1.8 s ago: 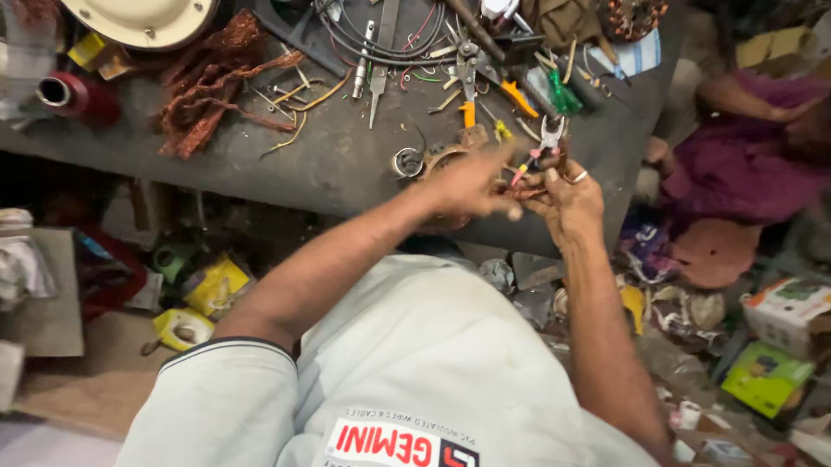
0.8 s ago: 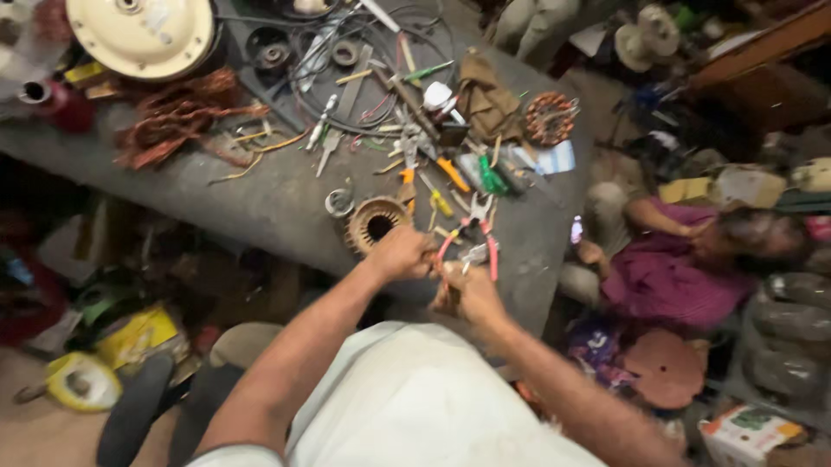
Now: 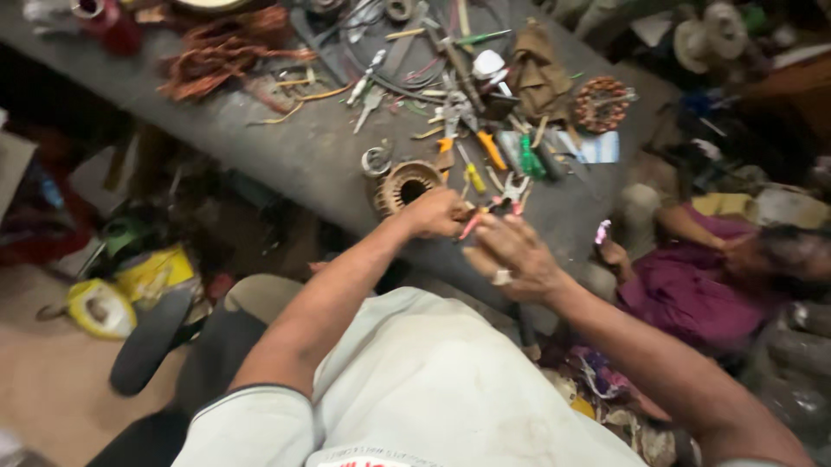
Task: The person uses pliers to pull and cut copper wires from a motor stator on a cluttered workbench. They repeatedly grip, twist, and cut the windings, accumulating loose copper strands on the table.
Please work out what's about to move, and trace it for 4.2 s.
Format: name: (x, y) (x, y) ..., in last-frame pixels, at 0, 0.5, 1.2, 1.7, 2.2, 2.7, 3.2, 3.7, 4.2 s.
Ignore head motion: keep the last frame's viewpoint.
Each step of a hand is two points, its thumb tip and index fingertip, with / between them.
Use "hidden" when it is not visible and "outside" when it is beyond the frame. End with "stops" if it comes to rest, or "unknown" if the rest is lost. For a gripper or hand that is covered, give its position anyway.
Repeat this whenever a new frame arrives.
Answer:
pink-handled pliers: (506, 204) (506, 204) (506, 204) (529, 209) (456, 282) (423, 253) (418, 259) (428, 255) (423, 261)
rusty ribbed motor stator: (412, 191) (412, 191) (412, 191) (430, 200) (420, 194) (417, 199) (420, 193) (418, 209) (413, 209)
bundle of copper windings: hidden hidden hidden (457, 181) (457, 181) (457, 181) (457, 181) (433, 191) (432, 211)
left hand: (466, 231)/(457, 221) (476, 239)/(481, 232) (483, 190)/(479, 165) (457, 203)/(422, 176) (406, 216)/(441, 196) (405, 222)/(444, 202) (417, 217)/(443, 193) (461, 194)/(456, 184) (458, 184)/(463, 175)
right hand: (490, 253)/(476, 243) (470, 223)/(476, 200) (510, 222)/(533, 209) (527, 226)/(533, 228) (467, 335)/(442, 293) (430, 294)/(413, 266) (403, 294)/(414, 285) (415, 293)/(437, 279) (410, 265)/(427, 262)

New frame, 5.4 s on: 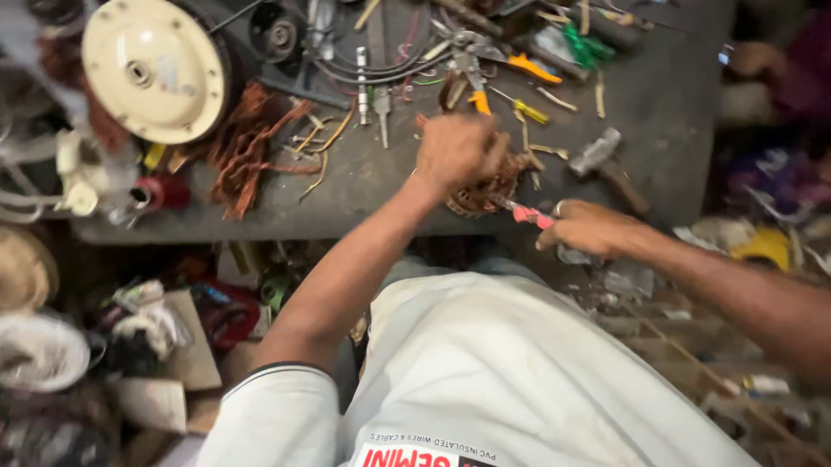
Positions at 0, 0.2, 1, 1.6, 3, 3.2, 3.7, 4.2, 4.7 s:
pink-handled pliers: (527, 214) (531, 230) (493, 267) (521, 235) (529, 225) (543, 212) (545, 218) (534, 238) (524, 242)
rusty ribbed motor stator: (480, 182) (488, 190) (476, 210) (479, 199) (482, 189) (483, 184) (493, 188) stops
bundle of copper windings: (478, 200) (486, 204) (485, 209) (484, 213) (484, 208) (487, 206) (493, 207) (490, 213) (476, 213)
left hand: (508, 148)/(493, 133) (512, 151)/(507, 120) (511, 156)/(510, 139) (488, 131)/(461, 127) (490, 126)/(470, 125) (487, 123)/(468, 124) (499, 118)/(470, 124) (499, 129)/(475, 124) (496, 136)/(474, 133)
right hand: (551, 243)/(551, 226) (554, 267)/(566, 239) (509, 269)/(527, 252) (543, 269)/(555, 244) (538, 263)/(539, 242) (557, 245)/(536, 228) (567, 257)/(589, 229) (551, 264)/(560, 243) (537, 274)/(553, 254)

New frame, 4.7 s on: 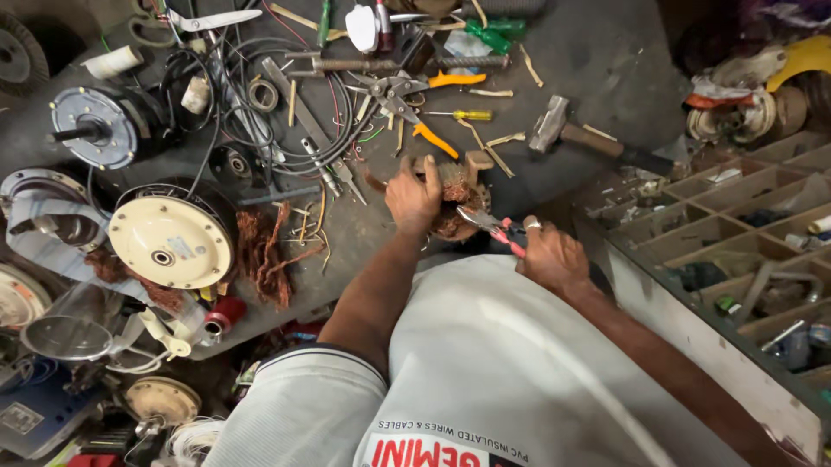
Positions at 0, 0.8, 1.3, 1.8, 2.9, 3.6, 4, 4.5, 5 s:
pink-handled pliers: (503, 232) (496, 212) (487, 229) (493, 215) (509, 206) (520, 209) (495, 227) (495, 217) (512, 205)
rusty ribbed motor stator: (456, 205) (452, 190) (442, 197) (446, 186) (452, 197) (465, 188) (450, 199) (443, 203) (454, 197)
bundle of copper windings: (451, 224) (449, 209) (439, 226) (448, 208) (454, 215) (463, 216) (448, 221) (450, 224) (456, 217)
left hand: (432, 159)/(417, 158) (427, 148)/(411, 149) (427, 150)/(410, 144) (429, 142)/(407, 135) (427, 142)/(410, 139) (441, 134)/(427, 146) (432, 152)/(416, 152) (424, 148)/(412, 144) (430, 146)/(412, 143)
right hand: (524, 257)/(533, 232) (519, 234)/(532, 210) (516, 231)/(528, 210) (510, 220)/(522, 207) (546, 218)/(515, 214) (556, 228)/(552, 199) (519, 243)/(522, 214) (499, 206)/(504, 191) (544, 215)/(520, 217)

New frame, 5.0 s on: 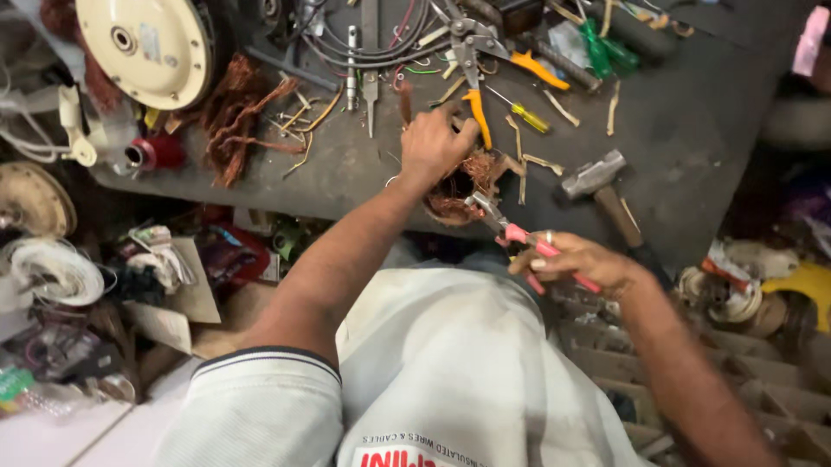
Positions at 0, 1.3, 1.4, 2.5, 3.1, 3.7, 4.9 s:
pink-handled pliers: (512, 232) (493, 267) (506, 265) (508, 230) (489, 248) (504, 260) (607, 72)
rusty ribbed motor stator: (460, 187) (458, 202) (454, 190) (453, 188) (443, 192) (431, 178) (456, 159)
bundle of copper windings: (451, 208) (462, 220) (470, 210) (458, 212) (431, 222) (414, 209) (440, 197)
left hand: (472, 120)/(455, 106) (474, 142)/(461, 108) (440, 173)/(436, 140) (443, 216)/(430, 201) (428, 228)/(424, 209) (390, 213)/(390, 195) (413, 209)/(418, 188)
right hand: (537, 262)/(511, 248) (476, 287)/(495, 291) (487, 303)/(491, 297) (517, 243)/(492, 241) (491, 267)/(505, 245) (490, 299)/(496, 268) (455, 137)/(452, 84)

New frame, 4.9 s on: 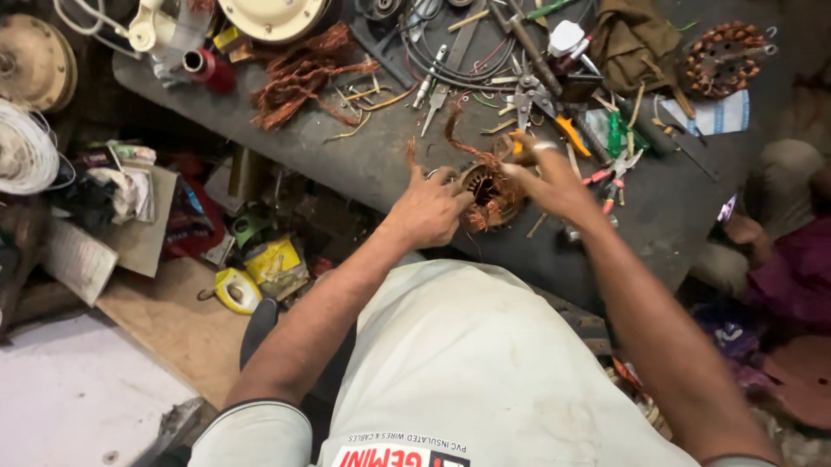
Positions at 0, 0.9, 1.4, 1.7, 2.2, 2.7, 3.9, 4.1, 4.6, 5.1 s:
rusty ribbed motor stator: (488, 193) (489, 192) (477, 177) (477, 177) (486, 149) (497, 131) (457, 117) stops
bundle of copper windings: (474, 214) (469, 106) (465, 82) (467, 63) outside outside (501, 40) (501, 64) (513, 27) (530, 28)
left hand: (453, 214)/(463, 199) (460, 127)/(442, 125) (442, 101)/(437, 80) (447, 59)/(444, 51) outside outside (458, 53)/(449, 52) (475, 69)/(465, 77) (490, 49)/(485, 74) (509, 33)/(457, 62)
right hand: (505, 172)/(513, 135) (531, 153)/(561, 124) (480, 125)/(470, 134) (487, 111)/(490, 100) (482, 123)/(515, 59) (508, 126)/(536, 80) (491, 91)/(566, 6) (494, 112)/(546, 42) (496, 76)/outside (545, 55)/(587, 21)

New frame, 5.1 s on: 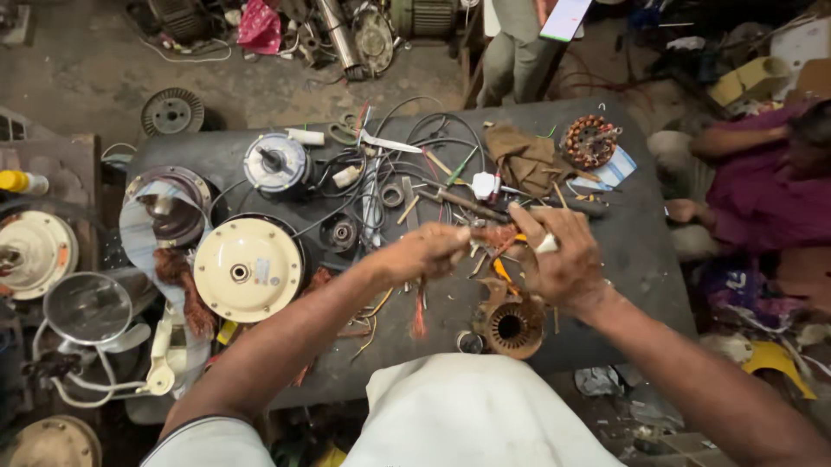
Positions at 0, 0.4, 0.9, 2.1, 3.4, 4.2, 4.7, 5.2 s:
rusty ribbed motor stator: (510, 326) (510, 326) (510, 326) (510, 326) (534, 336) (470, 316) (451, 316) (451, 316)
bundle of copper windings: (491, 236) (478, 231) (460, 204) (327, 285) (353, 294) stops
left hand: (471, 234)/(449, 265) (465, 233)/(446, 259) (437, 207)/(438, 233) (302, 313)/(279, 299) (522, 388)/(497, 383) (417, 317)/(408, 328) (433, 411)/(429, 406) outside
right hand: (514, 249)/(521, 217) (501, 250)/(506, 214) (498, 219)/(494, 198) (589, 312)/(589, 295) (581, 317)/(575, 296) (535, 299)/(525, 289) (563, 411)/(568, 401) (545, 422)/(533, 431)

